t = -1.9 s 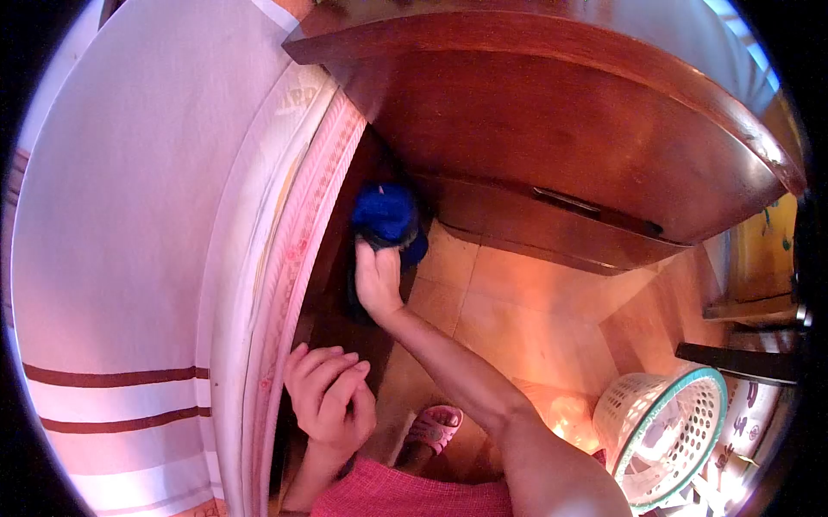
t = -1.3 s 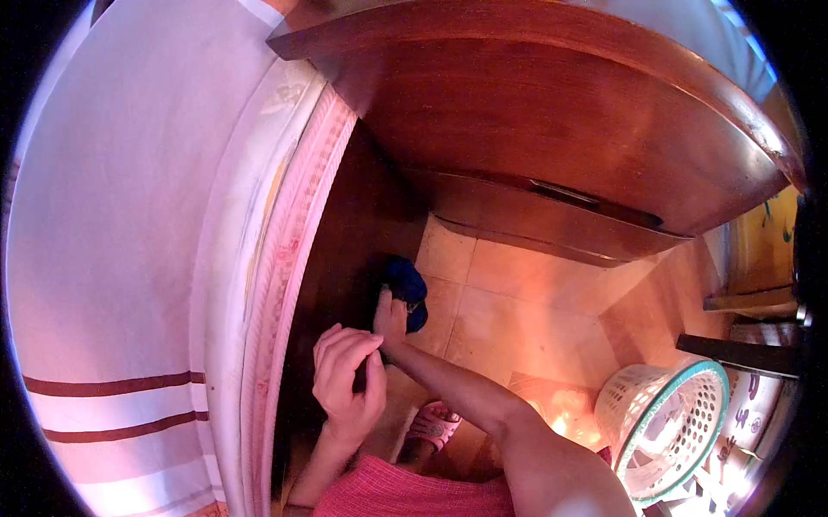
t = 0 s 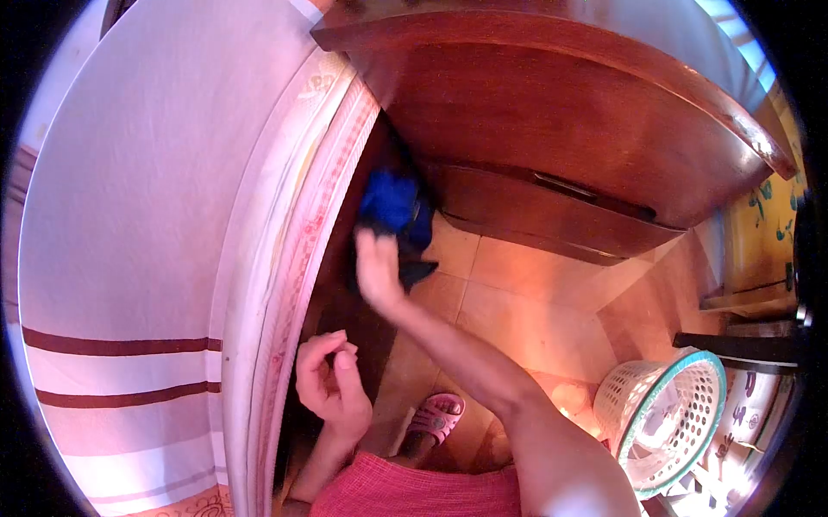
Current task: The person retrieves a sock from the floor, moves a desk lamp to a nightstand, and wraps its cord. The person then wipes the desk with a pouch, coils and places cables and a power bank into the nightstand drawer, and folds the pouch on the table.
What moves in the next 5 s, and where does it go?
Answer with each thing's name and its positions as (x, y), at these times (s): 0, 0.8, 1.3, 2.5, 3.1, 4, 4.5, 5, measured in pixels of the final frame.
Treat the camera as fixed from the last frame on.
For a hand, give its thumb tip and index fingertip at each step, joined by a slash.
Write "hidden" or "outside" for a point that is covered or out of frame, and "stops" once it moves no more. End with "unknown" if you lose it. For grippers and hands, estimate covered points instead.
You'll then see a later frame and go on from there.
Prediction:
blue and dark gray cloth: (393, 217) (395, 329) (535, 283) (672, 322) hidden hidden hidden hidden
left hand: (341, 353)/(335, 337) (363, 359)/(358, 338) (503, 294)/(506, 275) (631, 257)/(627, 257) unknown
right hand: (359, 230)/(358, 231) (398, 308)/(388, 316) (599, 253)/(573, 266) (767, 299)/(754, 283) unknown

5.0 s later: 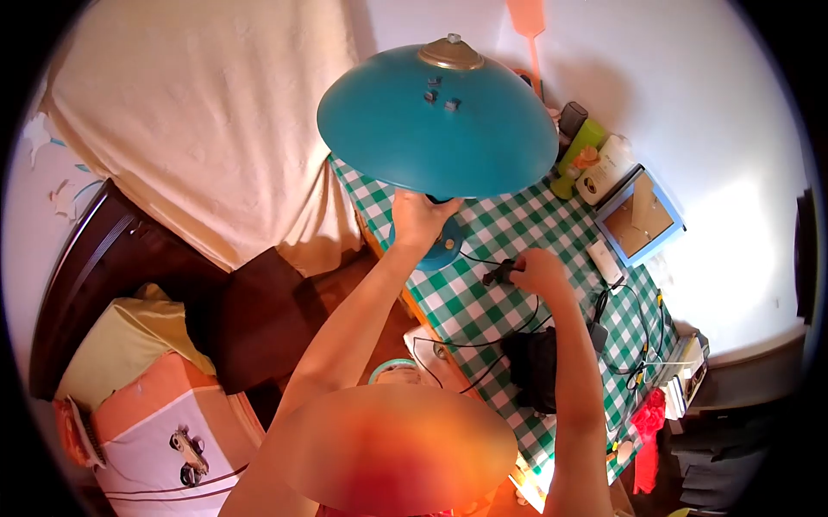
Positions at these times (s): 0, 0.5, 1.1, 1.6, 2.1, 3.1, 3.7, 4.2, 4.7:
teal desk lamp: (433, 168) (322, 199) (171, 280) (168, 297) (184, 309) (195, 313) (198, 301) stops
black lamp cord with plug: (492, 339) (463, 335) (308, 275) (248, 264) (262, 284) (272, 312) (188, 341) (193, 229) (175, 243)
left hand: (463, 199)/(444, 181) (347, 227)/(336, 215) (189, 294)/(179, 283) (173, 310)/(168, 304) (188, 312)/(184, 310) (203, 329)/(199, 329) (220, 370)/(211, 344) (193, 389)/(193, 390) (110, 336)/(116, 335)
right hand: (516, 274)/(523, 272) (438, 280)/(440, 261) (290, 278)/(288, 273) (213, 264)/(214, 261) (228, 281)/(231, 277) (235, 306)/(232, 304) (111, 309)/(116, 314) (77, 201)/(80, 192) (156, 220)/(160, 212)

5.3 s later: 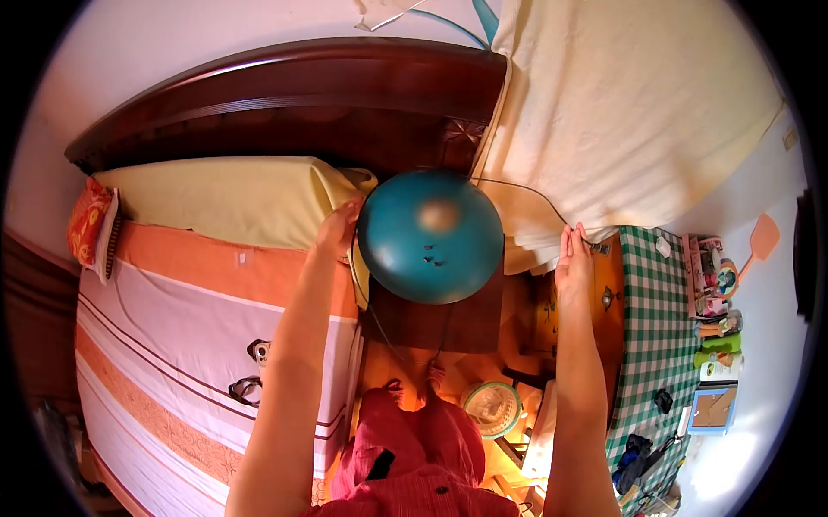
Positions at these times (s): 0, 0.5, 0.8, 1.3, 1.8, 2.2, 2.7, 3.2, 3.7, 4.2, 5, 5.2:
black lamp cord with plug: (524, 189) (446, 332) (492, 327) (441, 363) (421, 363) (408, 343) (413, 331) (446, 335) (422, 358) (399, 347) (393, 318) (395, 319)
left hand: (350, 201)/(361, 196) (377, 259)/(384, 254) (390, 286)/(391, 276) (398, 357)/(408, 364) (383, 291)/(386, 287) (390, 292)/(384, 275) (398, 298)/(392, 289) (398, 305)/(394, 298) (406, 259)/(404, 254) (402, 327)/(407, 326) (382, 323)/(382, 319) (388, 327)/(389, 324)
right hand: (579, 230)/(577, 223) (542, 287)/(541, 283) (478, 326)/(476, 318) (459, 374)/(458, 371) (430, 416)/(431, 410) (426, 358)/(426, 354) (425, 331)/(426, 326) (500, 266)/(508, 257) (460, 333)/(460, 329) (406, 356)/(404, 349) (402, 312)/(407, 308) (393, 304)/(393, 299)

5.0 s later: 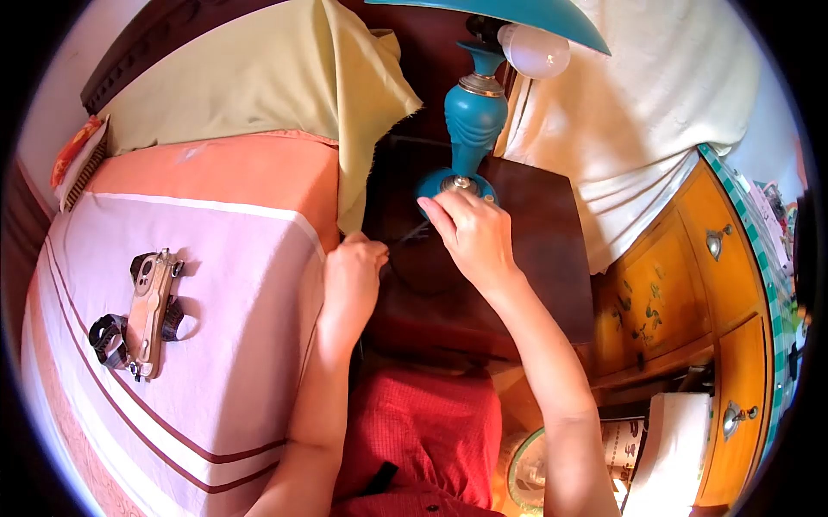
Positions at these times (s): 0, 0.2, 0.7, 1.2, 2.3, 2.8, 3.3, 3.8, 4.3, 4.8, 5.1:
black lamp cord with plug: (408, 239) (410, 261) (451, 314) (468, 297) (471, 277) (480, 272) (504, 245) (513, 248) (482, 286) (465, 283) (455, 302)
left hand: (383, 258)/(385, 250) (395, 272)/(397, 263) (383, 206)/(383, 198) (432, 161)/(428, 160) (359, 237)/(362, 235) (402, 241)/(385, 220) (407, 193)/(399, 182) (420, 248)/(419, 227) (432, 187)/(431, 180) (421, 183)/(416, 174) (422, 199)/(418, 193)
right hand: (430, 211)/(440, 207) (409, 234)/(409, 226) (416, 195)/(419, 190) (493, 165)/(493, 151) (515, 160)/(515, 164) (558, 173)/(558, 176) (640, 241)/(624, 230) (551, 311)/(560, 299) (505, 417)/(501, 405) (469, 438)/(445, 427) (454, 455)/(432, 447)

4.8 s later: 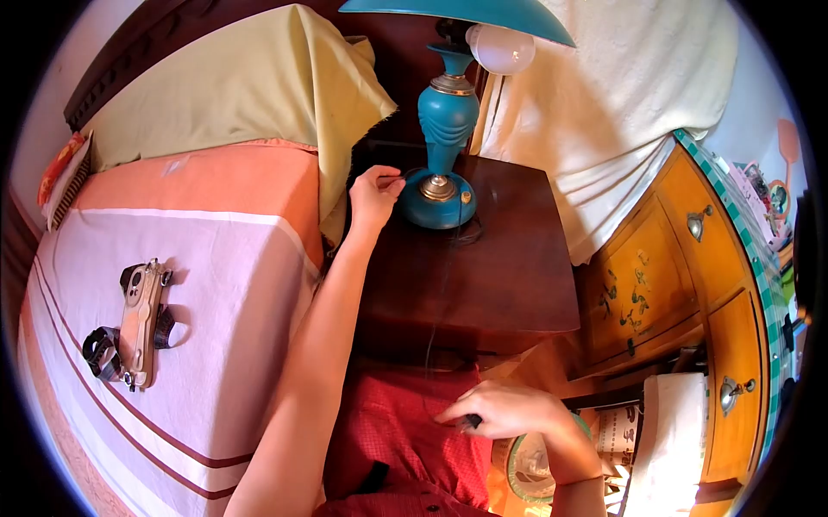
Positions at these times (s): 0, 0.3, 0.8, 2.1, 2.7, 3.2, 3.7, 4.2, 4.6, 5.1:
black lamp cord with plug: (446, 278) (437, 296) (438, 274) (455, 234) (474, 203) (460, 245) (442, 233) (449, 227) (447, 226) (460, 168)
left hand: (399, 184)/(394, 176) (400, 199)/(396, 194) (397, 345)/(424, 316) (401, 161)/(397, 155) (404, 171)/(399, 172) (374, 214)/(383, 218) (405, 206)/(412, 207) (422, 162)/(415, 162) (429, 170)/(427, 163) (438, 165)/(428, 165)
right hand: (462, 430)/(437, 420) (449, 448)/(426, 441) (435, 370)/(420, 358) (457, 138)/(445, 136) (533, 210)/(533, 195) (470, 249)/(473, 238) (409, 244)/(404, 236) (474, 147)/(471, 138) (468, 150)/(464, 146) (490, 165)/(488, 166)

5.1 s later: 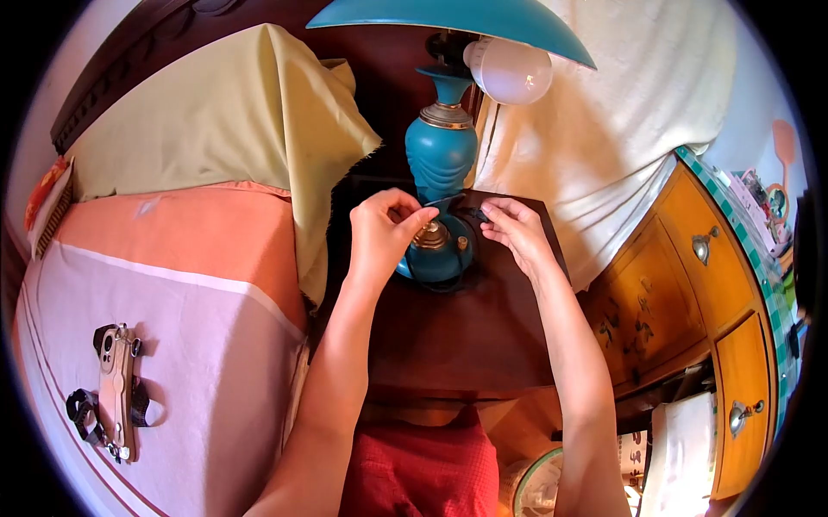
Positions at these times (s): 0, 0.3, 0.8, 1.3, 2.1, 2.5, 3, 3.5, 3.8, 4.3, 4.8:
teal desk lamp: (440, 149) (440, 149) (440, 149) (440, 149) (440, 149) (440, 149) (441, 149) (421, 146) (419, 145) stops
black lamp cord with plug: (455, 213) (459, 221) (452, 221) (452, 239) (449, 248) (457, 243) (445, 230) (432, 261) stops
left hand: (431, 212)/(419, 212) (434, 221)/(425, 209) (429, 210)/(427, 202) (439, 249)/(439, 246) (417, 241)/(405, 232) (422, 245)/(409, 230) (430, 290)/(410, 224) (411, 278)/(397, 223) (403, 273)/(397, 219) (421, 242)/(417, 238) (505, 296)/(531, 275)
right hand: (488, 205)/(485, 205) (483, 222)/(477, 213) (462, 224)/(461, 215) (474, 225)/(473, 218) (453, 226)/(461, 216) (480, 227)/(479, 218) (435, 236)/(447, 219) (409, 219)/(427, 213) (416, 217)/(435, 203) (600, 282)/(586, 275) (554, 310)/(562, 276)

